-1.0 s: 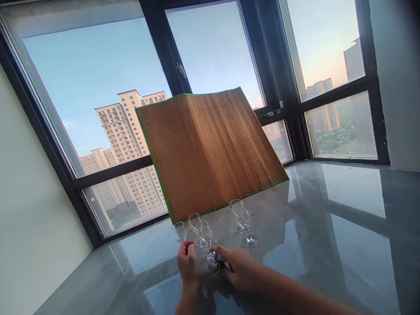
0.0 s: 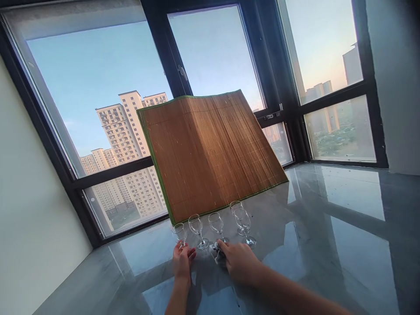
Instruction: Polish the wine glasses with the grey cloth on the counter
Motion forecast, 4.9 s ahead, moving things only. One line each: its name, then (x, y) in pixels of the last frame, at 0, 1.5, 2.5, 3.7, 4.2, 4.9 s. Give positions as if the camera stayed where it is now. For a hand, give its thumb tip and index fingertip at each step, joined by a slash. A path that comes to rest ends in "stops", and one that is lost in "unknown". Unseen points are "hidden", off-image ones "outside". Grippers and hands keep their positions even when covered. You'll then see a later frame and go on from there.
grey cloth: (218, 255) (200, 244) (208, 243) (208, 240) (210, 242) (210, 237)
clear wine glass: (217, 228) (225, 221) stops
clear wine glass: (180, 237) hidden (193, 242) (190, 243) (194, 243) (195, 246)
right hand: (229, 259)/(216, 241) (209, 247)/(202, 232) (211, 241)/(209, 224) (217, 247)/(205, 238) (214, 245)/(204, 241) (216, 243)/(211, 213)

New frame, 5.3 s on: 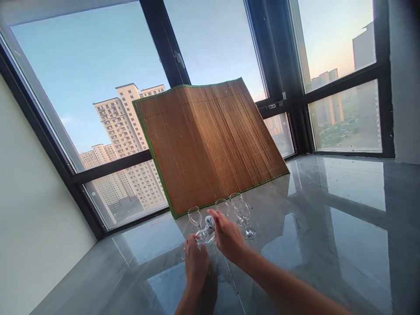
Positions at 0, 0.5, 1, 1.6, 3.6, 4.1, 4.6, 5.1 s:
grey cloth: (209, 225) (207, 236) (209, 231) (205, 236) (203, 236) (209, 228) (213, 226) (209, 237)
clear wine glass: (199, 239) (193, 243) (195, 241) (196, 241) (192, 241) (190, 239) (195, 237) (189, 237)
left hand: (202, 246)/(200, 240) (195, 248)/(195, 238) (197, 247)/(199, 237) (198, 248)/(199, 241) (193, 243)/(196, 240) (189, 244)/(191, 238) (196, 244)/(201, 238) (189, 240)/(190, 235)
right hand: (220, 231)/(207, 213) (211, 243)/(202, 219) (217, 233)/(208, 209) (210, 234)/(205, 221) (211, 244)/(205, 232) (212, 233)/(208, 226) (220, 229)/(209, 215) (211, 236)/(208, 218)

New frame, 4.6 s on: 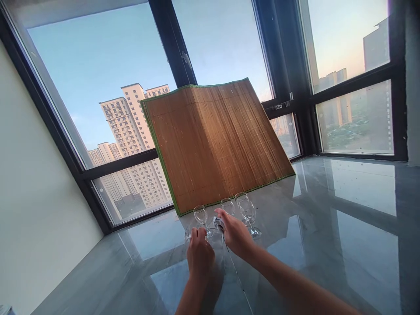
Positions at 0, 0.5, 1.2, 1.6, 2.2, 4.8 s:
grey cloth: (219, 224) (215, 234) (217, 230) (220, 223) (215, 233) (209, 279)
left hand: (201, 242)/(206, 236) (195, 237)/(195, 232) (201, 240)/(205, 232) (200, 238)/(202, 232) (198, 243)/(201, 235) unknown
right hand: (225, 227)/(215, 213) (217, 233)/(214, 216) (221, 230)/(215, 218) (223, 222)/(223, 212) (216, 235)/(215, 226) (216, 287)/(193, 258)

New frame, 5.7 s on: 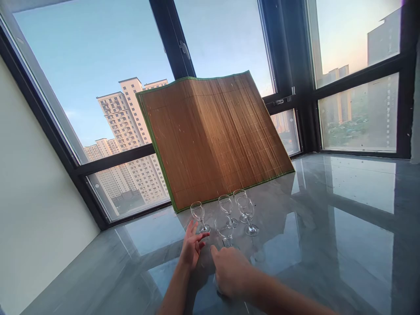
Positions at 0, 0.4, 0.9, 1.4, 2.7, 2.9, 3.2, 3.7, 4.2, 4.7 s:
grey cloth: (219, 284) (227, 284) (231, 261) (231, 248) (213, 220) (212, 220) (215, 217) (207, 233) stops
clear wine glass: (224, 233) (224, 232) (228, 221) (231, 215) (235, 215) stops
clear wine glass: (199, 217) (199, 217) (199, 217) (201, 223) (199, 231) (197, 229) stops
left hand: (204, 234)/(194, 218) (204, 233)/(196, 217) (204, 231)/(198, 219) (207, 233)/(204, 223) (199, 237)/(203, 226) (195, 235)/(198, 226) (194, 233)/(196, 224) (199, 235)/(204, 229) (200, 238)/(206, 232) (199, 234)/(201, 231)
right hand: (224, 278)/(215, 260) (229, 275)/(219, 257) (232, 253)/(225, 244) (233, 242)/(227, 235) (222, 226)/(210, 207) (222, 225)/(210, 206) (223, 222)/(214, 203) (211, 236)/(207, 212) unknown

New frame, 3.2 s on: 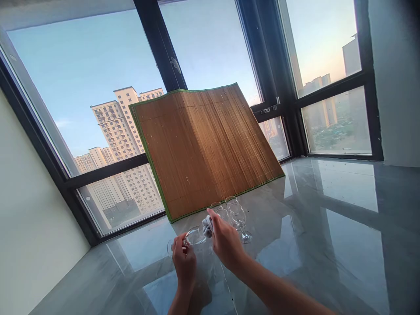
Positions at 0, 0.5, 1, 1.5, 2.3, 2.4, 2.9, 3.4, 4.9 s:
grey cloth: (207, 227) (200, 244) (200, 243) (200, 242) (202, 234) (206, 228) (202, 241) (222, 214) (252, 206)
clear wine glass: (188, 239) (189, 242) (190, 241) (188, 242) (187, 240) (178, 241) (175, 242) (193, 244) (221, 251)
left hand: (188, 245)/(190, 235) (192, 247)/(197, 240) (194, 250)/(199, 243) (193, 245)/(194, 242) (194, 242)/(194, 243) (188, 239)/(186, 244) (185, 241)/(184, 241) (204, 249)/(201, 248) (233, 256)/(230, 253)
right hand: (215, 231)/(206, 212) (204, 247)/(199, 222) unknown

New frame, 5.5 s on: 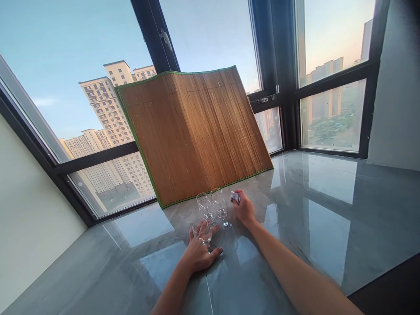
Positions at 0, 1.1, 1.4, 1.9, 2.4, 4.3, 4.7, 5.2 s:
grey cloth: (235, 198) (234, 199) (233, 199) (234, 199) (228, 202) (202, 210) (200, 210) (196, 213)
clear wine glass: (204, 207) (194, 207) (186, 209) (159, 219) (162, 219) (159, 221) stops
clear wine glass: (210, 217) (199, 216) (190, 218) (163, 229) stops
clear wine glass: (205, 237) (201, 226) (190, 228) (161, 241) (167, 241) stops
clear wine glass: (217, 203) (217, 203) (217, 203) (217, 203) (217, 203) (195, 207) (193, 208) (188, 210)
clear wine glass: (222, 211) (222, 211) (222, 211) (222, 211) (222, 211) (196, 215) (196, 215) (191, 218)
left hand: (221, 250)/(218, 226) (211, 231)/(209, 218) (202, 235)/(200, 222) (175, 247)/(176, 233) stops
right hand: (235, 199)/(234, 193) (235, 201)/(233, 195) (234, 201)/(232, 195) (235, 202)/(233, 196) (226, 197)/(230, 195) (199, 202)/(202, 203) (197, 203)/(201, 203) (194, 204)/(196, 203)

